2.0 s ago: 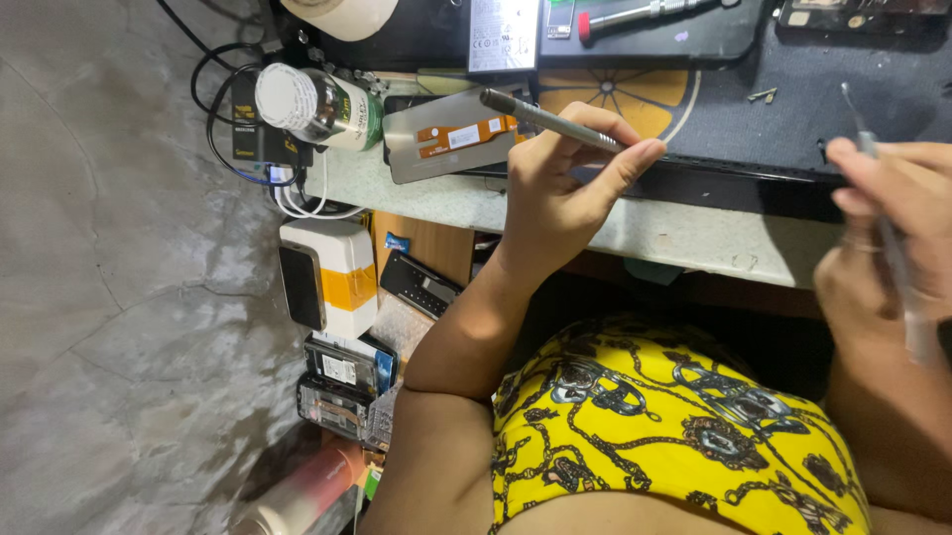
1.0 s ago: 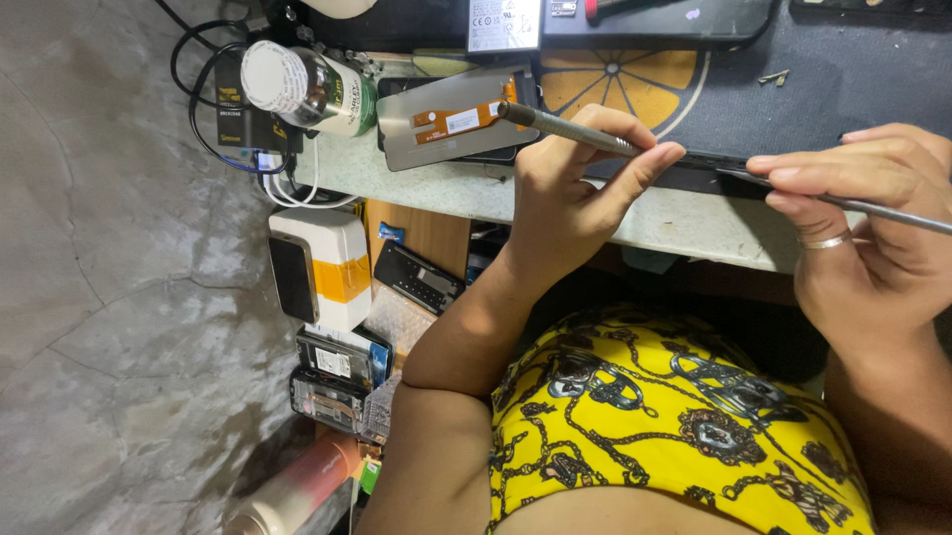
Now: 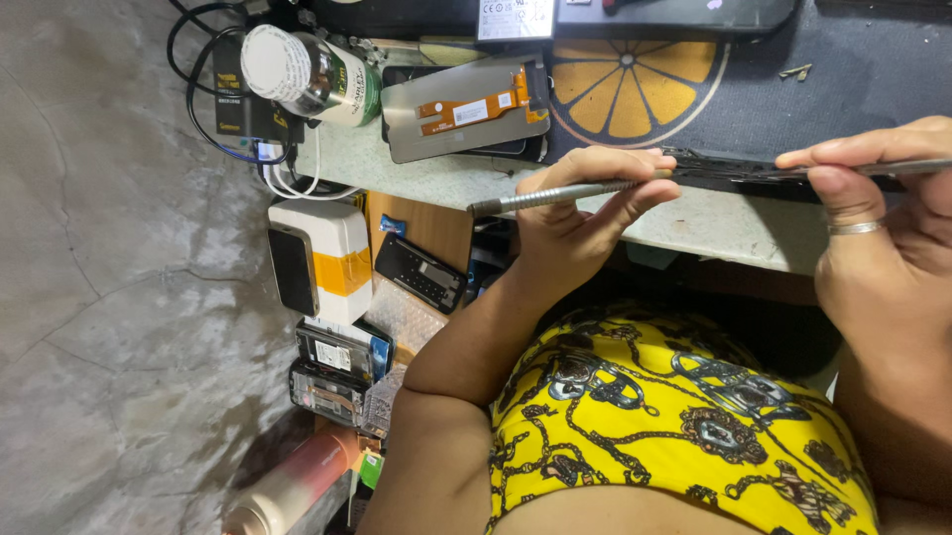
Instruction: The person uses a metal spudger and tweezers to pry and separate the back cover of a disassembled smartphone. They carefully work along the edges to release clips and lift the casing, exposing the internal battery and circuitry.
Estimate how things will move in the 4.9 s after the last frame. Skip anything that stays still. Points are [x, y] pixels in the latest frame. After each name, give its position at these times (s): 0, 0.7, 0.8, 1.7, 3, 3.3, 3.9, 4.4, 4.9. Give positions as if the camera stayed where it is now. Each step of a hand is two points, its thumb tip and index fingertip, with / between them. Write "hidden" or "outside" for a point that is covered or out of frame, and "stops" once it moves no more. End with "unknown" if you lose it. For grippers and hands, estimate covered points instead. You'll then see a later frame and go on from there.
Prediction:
metal craft knife with ribbed handle: [574, 192] [600, 183] [614, 182] [699, 187] [709, 173] [709, 177] [705, 182] [746, 195] [747, 175]
flat silver metal spudger: [878, 169] [921, 155] [927, 152] outside outside [864, 325] [947, 287] outside outside
black smartphone with exposed battery: [741, 169] [784, 173] [799, 172] [856, 173] [881, 169] [889, 170] [883, 170] [892, 176] [892, 177]
left hand: [666, 194]/[646, 169] [701, 189]/[674, 170] [718, 191]/[690, 168] [780, 206]/[766, 179] [797, 191]/[773, 170] [799, 194]/[775, 174] [792, 199]/[768, 179] [838, 204]/[814, 187] [838, 177]/[811, 168]
right hand: [825, 173]/[829, 175] [946, 182]/[889, 175] outside/[899, 173] outside [892, 233]/[912, 233] [840, 266]/[842, 261] [891, 237]/[889, 238] [906, 204]/[917, 205] outside

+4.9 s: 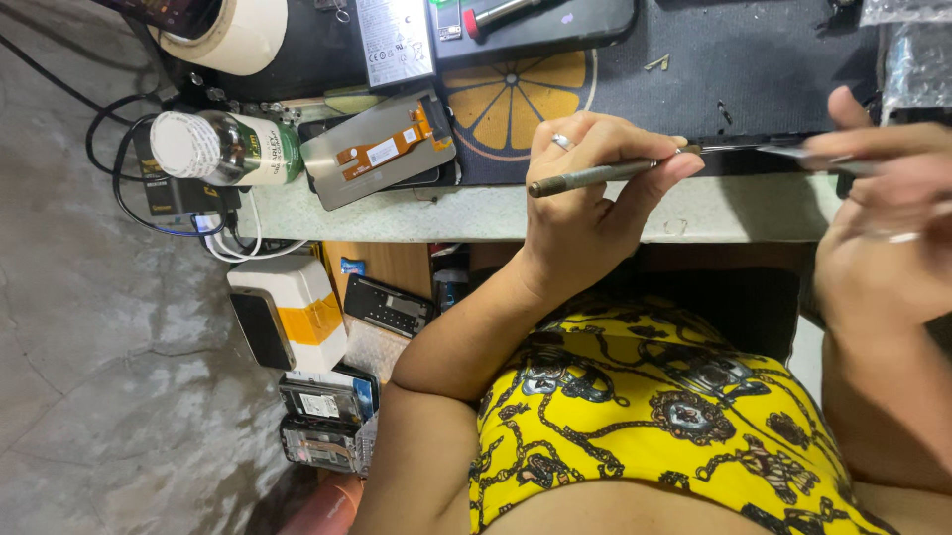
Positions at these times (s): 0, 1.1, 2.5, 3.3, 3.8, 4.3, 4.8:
metal craft knife with ribbed handle: [616, 171] [637, 141] [641, 162] [636, 164] [587, 159] [401, 153] [429, 141]
flat silver metal spudger: [855, 165] [864, 191] [840, 251] outside [890, 113] [675, 115] [683, 95]
black smartphone with exposed battery: [732, 152] [743, 143] [747, 140] [745, 134] [698, 111] [549, 83] [574, 77]
left hand: [692, 159]/[664, 156] [719, 140]/[688, 138] [717, 157]/[691, 152] [704, 160]/[680, 140] [662, 144]/[648, 129] [450, 130]/[432, 115] [467, 126]/[453, 110]
right hand: [853, 160]/[853, 165] [825, 179]/[853, 166] [758, 186]/[767, 180] outside/[938, 108] [820, 125]/[833, 113] [720, 138]/[690, 111] [675, 102]/[676, 72]

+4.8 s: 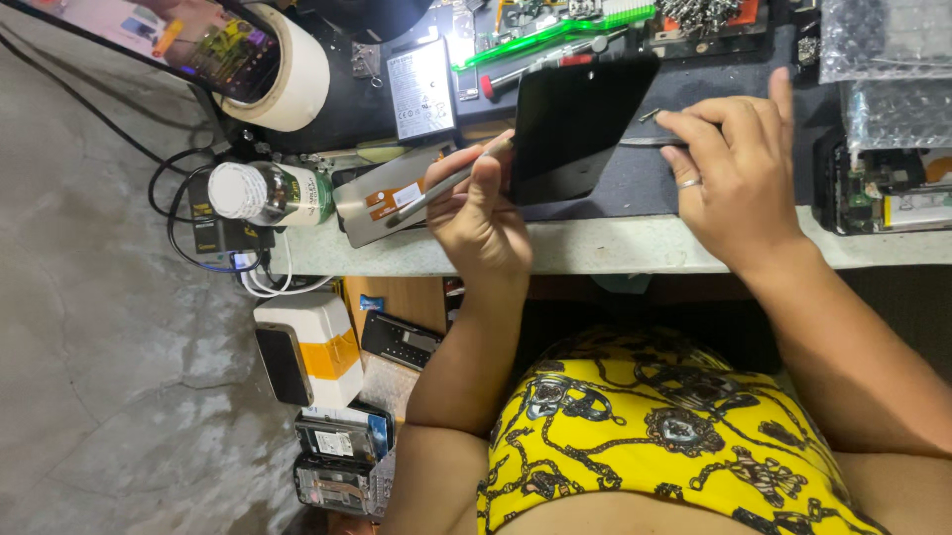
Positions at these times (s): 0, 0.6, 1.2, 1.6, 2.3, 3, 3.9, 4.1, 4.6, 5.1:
metal craft knife with ribbed handle: [451, 181] [546, 150] [584, 85] [641, 104] [651, 126] [641, 115] [586, 100] [619, 124] [603, 123] [577, 110]
black smartphone with exposed battery: [577, 128] [673, 62] outside outside outside outside outside outside [689, 1] [692, 5]
left hand: [485, 168]/[472, 155] [580, 124]/[571, 118] outside [705, 11]/[670, 22] [728, 15]/[697, 13] [715, 10]/[669, 13] [676, 33]/[636, 10] [684, 29]/[658, 5] [673, 17]/outside [661, 20]/outside
right hand: [666, 149]/[665, 124] [604, 186]/[740, 54] [640, 58]/outside [653, 92]/outside [669, 63]/outside [668, 70]/outside [658, 80]/outside [654, 78]/outside [645, 95]/outside [643, 99]/outside

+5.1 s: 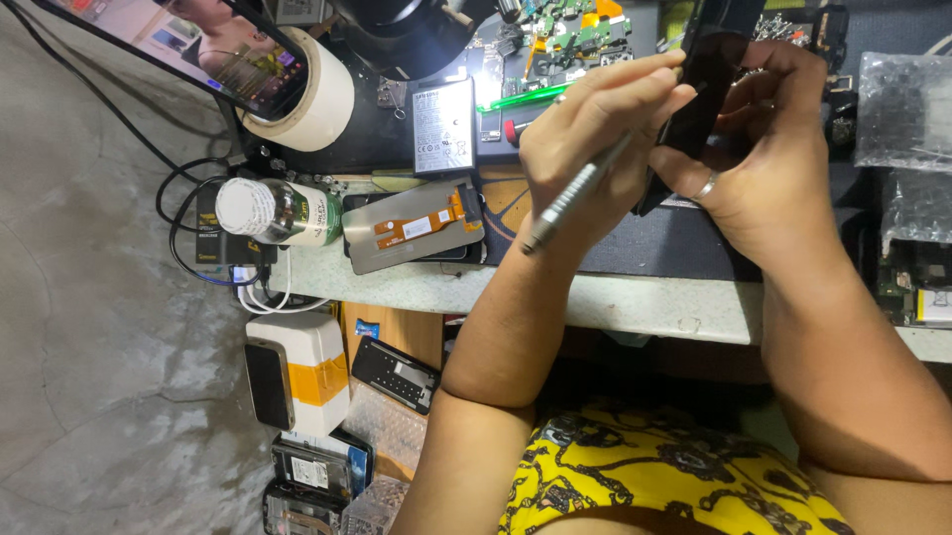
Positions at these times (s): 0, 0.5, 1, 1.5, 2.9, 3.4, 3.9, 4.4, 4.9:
metal craft knife with ribbed handle: [601, 163] [586, 161] [583, 161] [597, 188] [606, 203] [562, 171] [523, 150] [562, 163] [660, 158]
black smartphone with exposed battery: [704, 86] [695, 88] [689, 92] [688, 93] [668, 104] [676, 102] [639, 117] [707, 107] [838, 68]
left hand: [678, 96]/[666, 74] [675, 103]/[653, 86] [658, 101]/[644, 78] [670, 109]/[663, 96] [659, 104]/[642, 108] [642, 95]/[627, 76] [587, 90]/[565, 72] [618, 81]/[622, 45] [746, 190]/[706, 92]
right hand: [657, 161]/[748, 72] [655, 174]/[740, 67] [642, 167]/[740, 68] [645, 179]/[739, 62] [630, 196]/[708, 89] [630, 185]/[728, 78] [605, 212]/[685, 90] [687, 190]/[727, 79] [793, 133]/[840, 41]

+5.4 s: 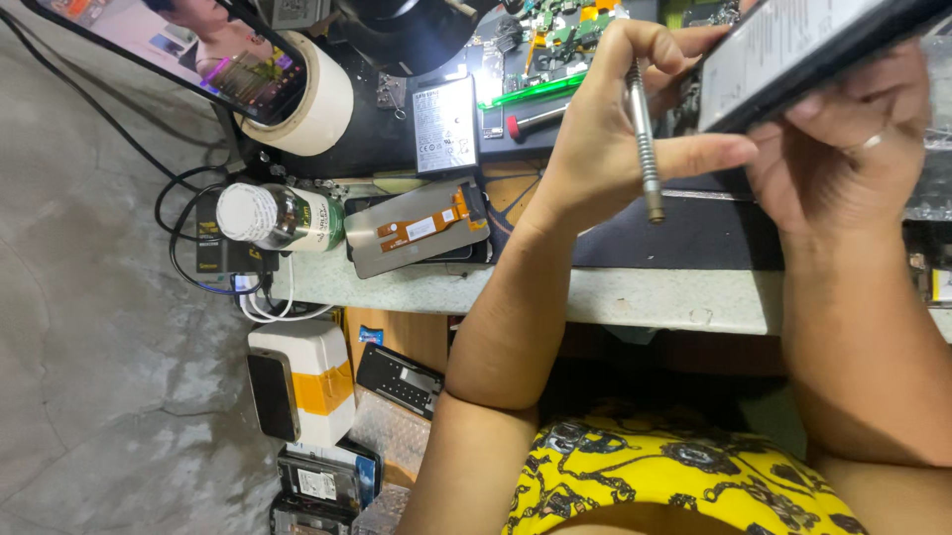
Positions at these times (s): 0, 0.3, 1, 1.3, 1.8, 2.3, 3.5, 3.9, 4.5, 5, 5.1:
metal craft knife with ribbed handle: [643, 126] [660, 130] [658, 133] [652, 128] [648, 124] [639, 125] [629, 138] [654, 137] [661, 119] [658, 130] [645, 133]
black smartphone with exposed battery: [811, 48] [815, 54] [814, 53] [802, 48] [803, 47] [813, 49] [900, 56] [845, 25] [823, 35] stops
left hand: [736, 155]/[672, 78] [748, 161]/[674, 78] [751, 155]/[666, 81] [743, 142]/[661, 76] [740, 133]/[656, 83] [739, 133]/[654, 80] [724, 186]/[654, 88] [758, 137]/[659, 61] [756, 131]/[683, 59] [752, 145]/[676, 77] [743, 140]/[668, 78]
right hand: [794, 106]/[806, 50] [807, 108]/[799, 62] [825, 114]/[828, 42] [810, 111]/[820, 51] [818, 99]/[830, 50] [823, 111]/[837, 55] [806, 171]/[903, 9] [875, 80]/[859, 24] [870, 56]/[883, 26] [933, 62]/[950, 0] [940, 66]/outside

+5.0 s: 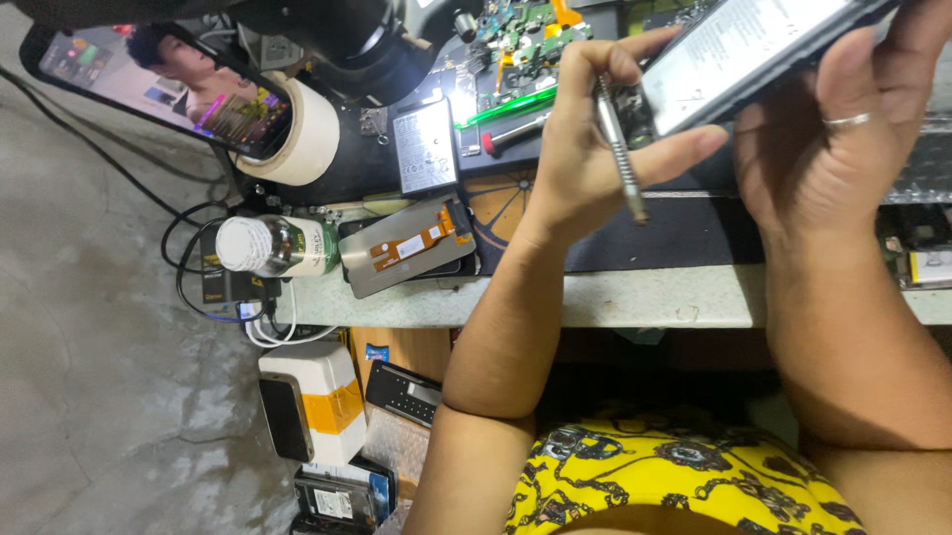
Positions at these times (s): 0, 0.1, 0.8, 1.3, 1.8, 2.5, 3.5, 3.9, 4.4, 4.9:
metal craft knife with ribbed handle: [616, 137] [604, 140] [600, 145] [587, 138] [588, 144] [583, 143] [609, 144] [605, 140] [602, 143] [613, 150]
black smartphone with exposed battery: [766, 42] [763, 42] [782, 39] [775, 33] [759, 36] [714, 31] [718, 49] [711, 50] [708, 48] [726, 54]
left hand: [703, 145]/[629, 85] [695, 140]/[621, 86] [706, 150]/[614, 83] [685, 140]/[601, 82] [691, 143]/[596, 88] [690, 125]/[574, 92] [712, 116]/[612, 94] [707, 112]/[607, 86] [704, 118]/[603, 95] [729, 123]/[615, 101]
right hand: [865, 56]/outside [874, 59]/outside [879, 64]/outside [932, 36]/outside [861, 72]/outside [738, 87]/outside [772, 88]/outside [772, 82]/outside [757, 91]/[817, 4] [763, 96]/outside

